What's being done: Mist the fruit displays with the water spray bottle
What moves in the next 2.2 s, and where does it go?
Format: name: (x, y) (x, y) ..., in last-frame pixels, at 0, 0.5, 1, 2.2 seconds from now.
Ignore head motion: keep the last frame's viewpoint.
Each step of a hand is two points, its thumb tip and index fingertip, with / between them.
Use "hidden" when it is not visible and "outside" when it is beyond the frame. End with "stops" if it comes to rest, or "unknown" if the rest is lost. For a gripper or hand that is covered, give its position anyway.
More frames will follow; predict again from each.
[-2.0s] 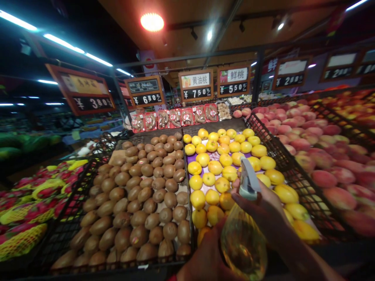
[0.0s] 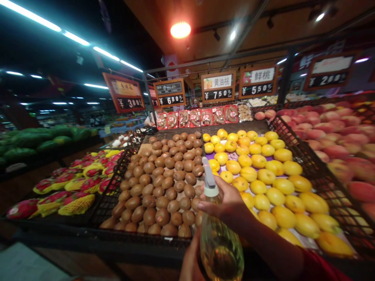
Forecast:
clear yellowish spray bottle: (219, 232) (203, 232) (203, 231) (264, 249)
left hand: (214, 250)/(209, 221) (219, 280)/(196, 228) outside/(198, 227) (237, 237)/(258, 237)
right hand: (197, 204)/(200, 183) (183, 204)/(186, 195) (183, 200)/(184, 188) (245, 207)/(250, 202)

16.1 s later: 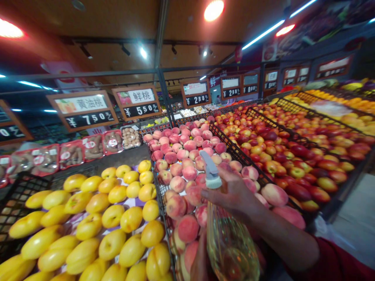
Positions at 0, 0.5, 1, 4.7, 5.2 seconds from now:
clear yellowish spray bottle: (227, 229) (234, 244) (242, 257) (347, 150) (344, 141)
right hand: (200, 189)/(198, 176) (206, 197)/(206, 188) (211, 206)/(218, 198) (324, 129)/(316, 129) (318, 121)/(309, 124)

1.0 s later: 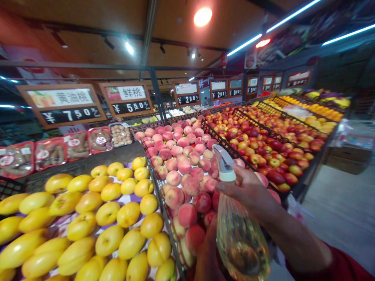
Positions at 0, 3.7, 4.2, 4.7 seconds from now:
clear yellowish spray bottle: (238, 221) (308, 141) (306, 134) (302, 134)
right hand: (213, 183)/(217, 178) (293, 126)/(288, 126) (288, 119)/(282, 122) (284, 119)/(278, 121)

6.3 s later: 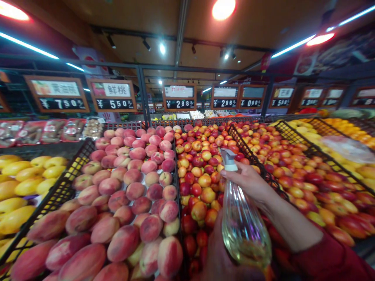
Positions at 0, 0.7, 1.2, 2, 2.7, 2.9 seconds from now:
clear yellowish spray bottle: (242, 214) (243, 216) (244, 217) (243, 217) (235, 212) (233, 213)
left hand: outside/(233, 206) outside/(241, 208) outside/(241, 208) (253, 243)/(247, 216) outside/(233, 209) outside/(232, 209)
right hand: (220, 172)/(222, 171) (220, 174)/(222, 171) (219, 175)/(221, 173) (218, 178)/(220, 175) (208, 179)/(208, 174) (205, 180)/(206, 175)

